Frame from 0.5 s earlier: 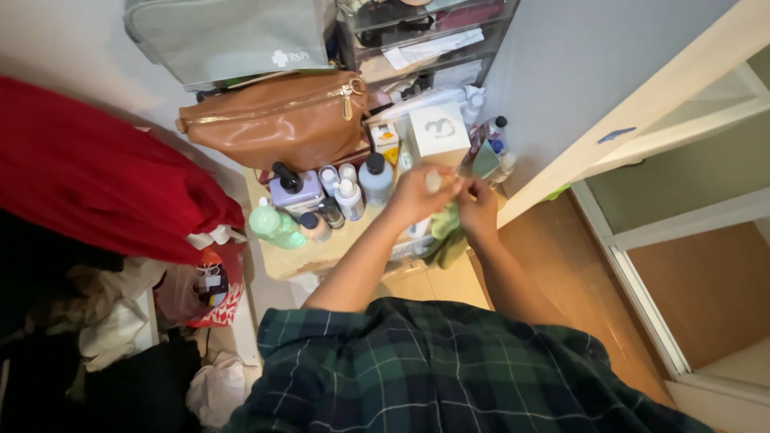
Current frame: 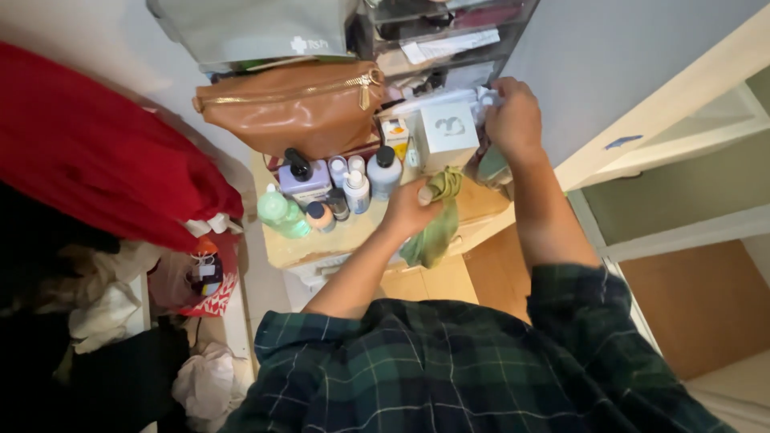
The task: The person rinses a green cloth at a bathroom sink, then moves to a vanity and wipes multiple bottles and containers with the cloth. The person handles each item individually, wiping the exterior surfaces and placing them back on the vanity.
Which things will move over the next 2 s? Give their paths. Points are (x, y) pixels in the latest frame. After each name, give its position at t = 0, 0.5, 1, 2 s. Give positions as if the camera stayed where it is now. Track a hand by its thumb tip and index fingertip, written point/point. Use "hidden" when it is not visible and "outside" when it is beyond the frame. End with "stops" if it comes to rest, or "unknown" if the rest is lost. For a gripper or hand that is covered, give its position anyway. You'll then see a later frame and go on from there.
green cloth: (434, 226) (427, 221) (417, 239) (360, 265)
white and pale blue tube: (484, 103) (499, 89) (438, 150) (365, 191)
small beige-capped bottle: (426, 195) (413, 195) (399, 205) (350, 241)
left hand: (445, 202)/(438, 184) (435, 205)/(420, 173) (424, 197)/(410, 176) (375, 236)/(357, 208)
right hand: (490, 108)/(493, 93) (491, 103)/(508, 76) (453, 153)/(449, 114) (373, 196)/(363, 173)

